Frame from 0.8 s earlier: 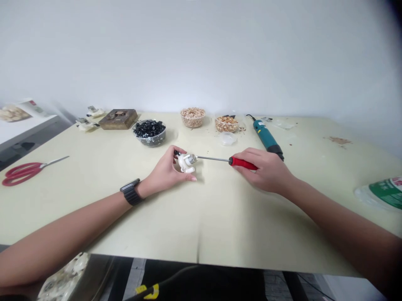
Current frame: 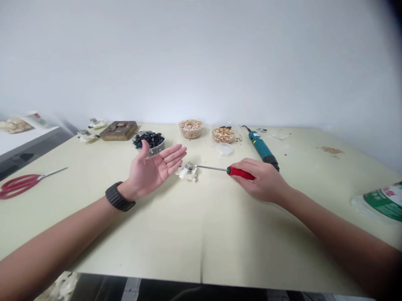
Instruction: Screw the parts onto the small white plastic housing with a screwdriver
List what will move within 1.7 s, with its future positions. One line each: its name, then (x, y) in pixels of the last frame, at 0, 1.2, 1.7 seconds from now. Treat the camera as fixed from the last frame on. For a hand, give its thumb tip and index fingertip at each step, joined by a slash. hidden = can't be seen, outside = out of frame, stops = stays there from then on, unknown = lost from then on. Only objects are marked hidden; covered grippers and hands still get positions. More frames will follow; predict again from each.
left hand: (147, 135)/(181, 146) (177, 162)/(170, 153) (182, 167)/(173, 158)
right hand: (234, 174)/(231, 171) (232, 176)/(229, 172) (229, 182)/(225, 178)

